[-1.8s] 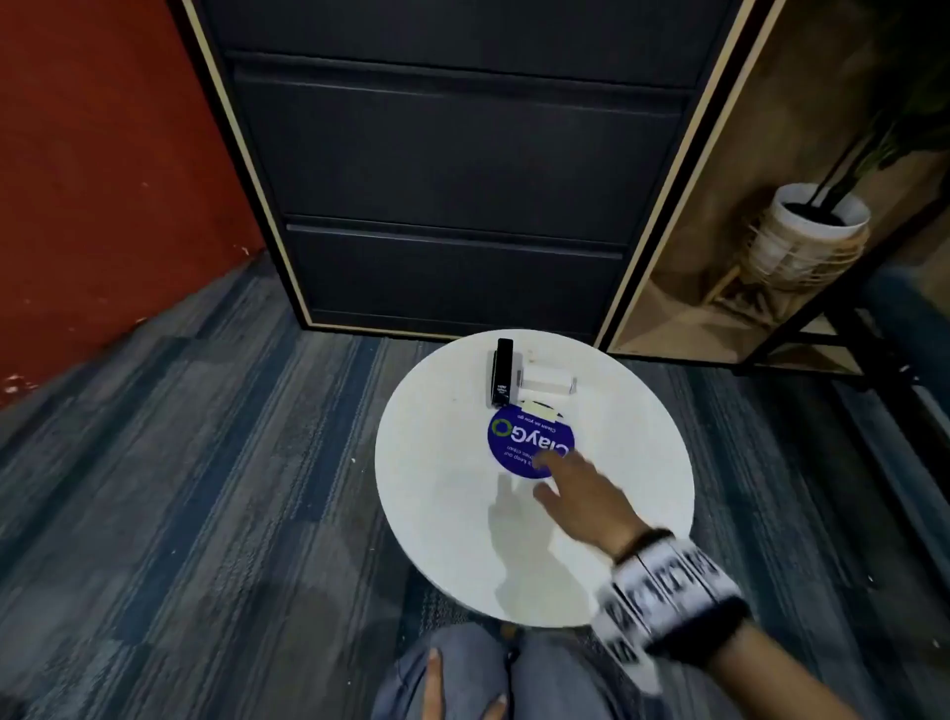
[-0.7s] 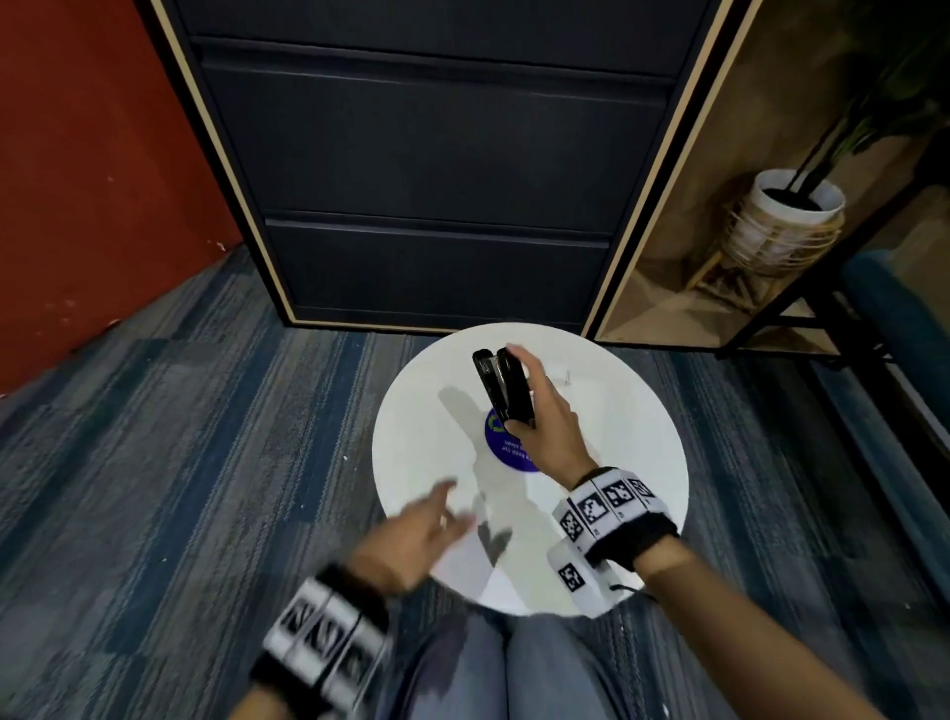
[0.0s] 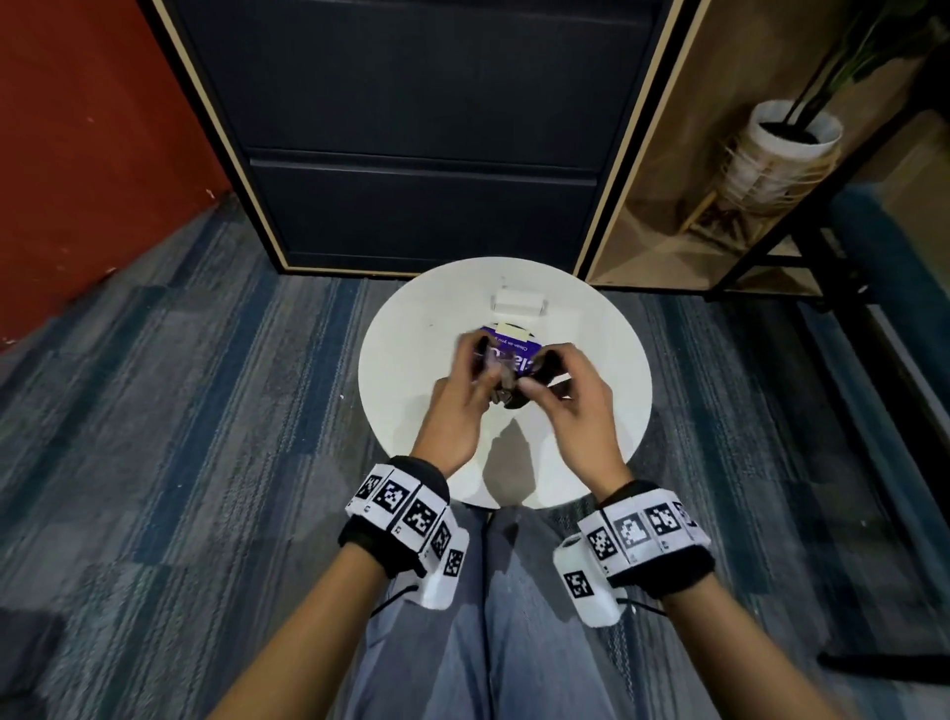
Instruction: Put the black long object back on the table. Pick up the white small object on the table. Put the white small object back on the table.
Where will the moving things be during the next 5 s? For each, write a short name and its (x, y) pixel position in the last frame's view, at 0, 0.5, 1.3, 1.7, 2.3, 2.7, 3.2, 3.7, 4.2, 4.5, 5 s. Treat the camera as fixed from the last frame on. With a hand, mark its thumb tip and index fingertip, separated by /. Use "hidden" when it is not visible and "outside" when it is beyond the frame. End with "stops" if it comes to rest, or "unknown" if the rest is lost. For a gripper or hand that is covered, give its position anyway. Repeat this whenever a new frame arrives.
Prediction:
black stapler: (515, 387) (483, 375) (499, 394) (497, 394) (490, 386) (509, 404) stops
small white staple box: (520, 301) (520, 301) (520, 301) (520, 301) (507, 302) (503, 324) (500, 395) (497, 402) (501, 401) (497, 391) (493, 388)
left hand: (493, 356)/(492, 339) (413, 361)/(415, 347) (449, 399)/(441, 385) (444, 407)/(440, 388) (442, 404)/(442, 385) (462, 379)/(448, 346) (499, 410)/(502, 377) (498, 413)/(500, 380) (497, 410)/(505, 388) (494, 404)/(486, 362) (493, 408)/(488, 364)
right hand: (528, 375)/(537, 363) (557, 394)/(556, 379) (492, 406)/(492, 390) (513, 362)/(512, 360) (526, 322)/(519, 298) (513, 340)/(513, 314) (504, 411)/(505, 377) (516, 402)/(504, 386) (531, 386)/(520, 385) (522, 382)/(513, 396) (491, 403)/(499, 379)

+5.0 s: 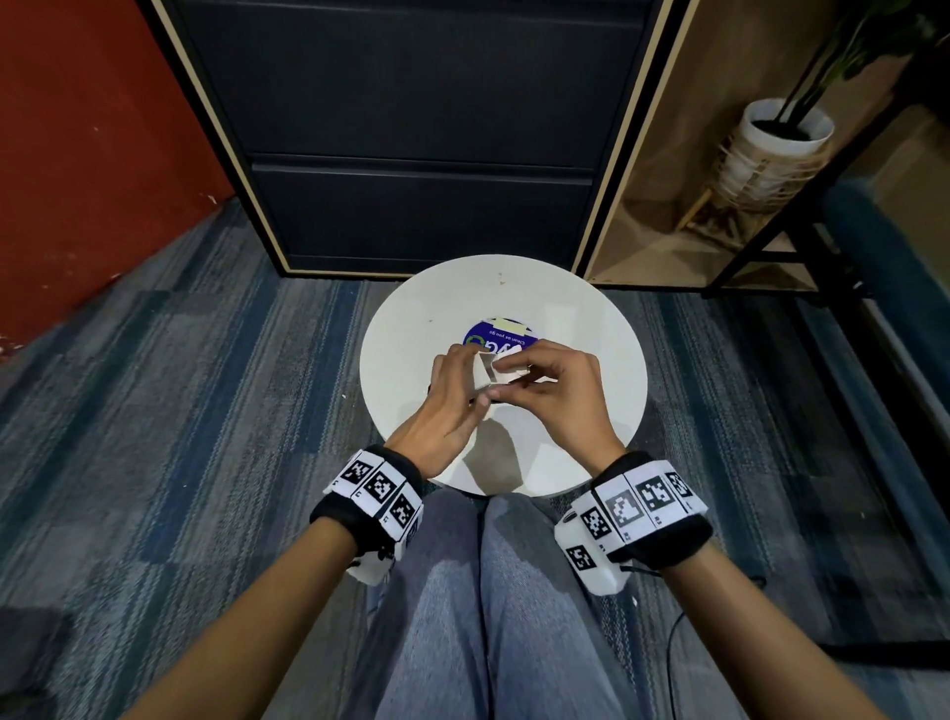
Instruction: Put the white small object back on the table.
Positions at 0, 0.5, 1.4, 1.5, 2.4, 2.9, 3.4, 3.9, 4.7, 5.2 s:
small white staple box: (488, 373) (514, 362) (492, 364) (482, 367) (491, 373) (484, 367) (487, 358) (489, 363) (487, 370) (488, 444)
silver strip of staples: hidden hidden (523, 337) (534, 326) (536, 348) (537, 363) (522, 354) hidden hidden (576, 387)
left hand: (490, 395)/(484, 353) (511, 380)/(511, 344) (498, 376)/(499, 341) (495, 384)/(485, 342) (489, 360)/(494, 356) (497, 380)/(490, 353) (494, 378)/(488, 344) (499, 378)/(489, 342) (500, 378)/(498, 349) (479, 463)/(491, 424)
right hand: (488, 390)/(495, 367) (524, 372)/(520, 365) (546, 332)/(544, 332) (557, 321)/(552, 325) (541, 334)/(538, 319) (489, 367)/(483, 344) (495, 359)/(496, 338) (503, 348)/(501, 346) (510, 361)/(495, 365) (573, 386)/(569, 377)

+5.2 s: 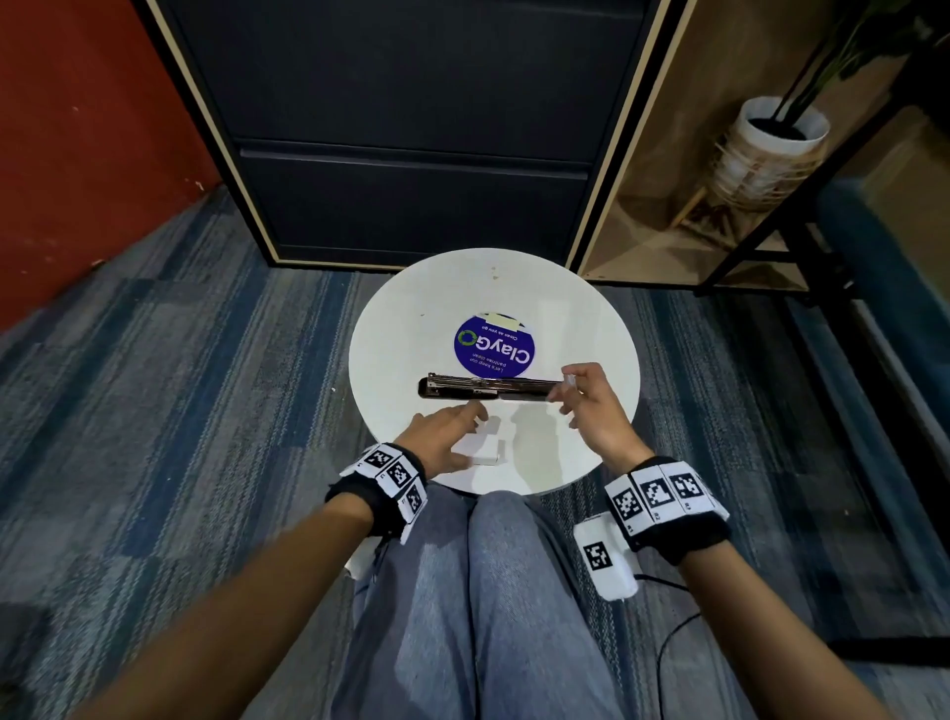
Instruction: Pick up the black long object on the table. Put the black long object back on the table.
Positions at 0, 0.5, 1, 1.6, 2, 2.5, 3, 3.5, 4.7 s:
black stapler: (497, 387) (497, 387) (497, 387) (456, 372) (455, 373) (455, 374) (464, 373) (471, 366) (449, 348)
silver strip of staples: (568, 384) (520, 392) (478, 399) (448, 377) (448, 378) (448, 378) (451, 382) (451, 382) hidden
left hand: (469, 461)/(481, 421) (499, 400)/(500, 424) (465, 402)/(462, 392) (433, 384)/(433, 378) (432, 383)/(431, 379) (432, 383)/(431, 380) (432, 391)/(429, 379) (431, 401)/(415, 371) (432, 412)/(419, 386)
right hand: (565, 384)/(562, 375) (506, 418)/(502, 435) (482, 408)/(483, 394) (461, 388)/(461, 375) (459, 391)/(459, 377) (458, 391)/(460, 378) (489, 404)/(494, 365) (539, 372)/(539, 342) (493, 386)/(482, 379)

